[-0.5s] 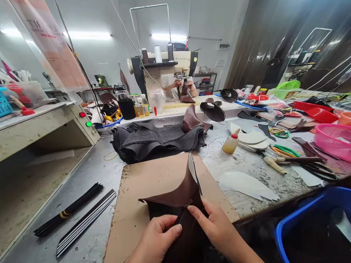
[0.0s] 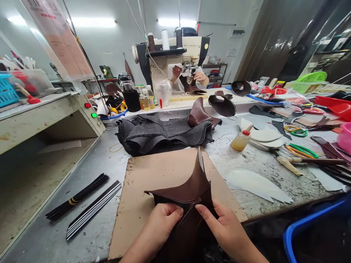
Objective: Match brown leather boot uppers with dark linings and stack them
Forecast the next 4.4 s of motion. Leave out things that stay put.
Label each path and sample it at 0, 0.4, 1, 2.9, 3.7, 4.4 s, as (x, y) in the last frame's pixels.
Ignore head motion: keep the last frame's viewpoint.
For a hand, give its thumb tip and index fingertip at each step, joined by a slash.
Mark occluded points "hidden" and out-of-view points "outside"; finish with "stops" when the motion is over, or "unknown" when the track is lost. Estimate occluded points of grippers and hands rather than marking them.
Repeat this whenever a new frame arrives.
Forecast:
brown leather boot upper: (185, 208) (187, 210) (184, 214) (168, 188) (180, 244) (182, 198)
dark fabric lining piece: (163, 130) (163, 130) (163, 130) (186, 113) (264, 237) (338, 150)
left hand: (189, 207)/(191, 220) (173, 243)/(169, 216) (188, 230)/(194, 230) (103, 177)/(86, 144) (162, 196)/(169, 189) (171, 213)/(176, 208)
right hand: (198, 204)/(190, 192) (200, 205)/(195, 191) (196, 209)/(190, 198) (170, 124)/(162, 128) (191, 208)/(170, 184) (283, 132)/(274, 141)

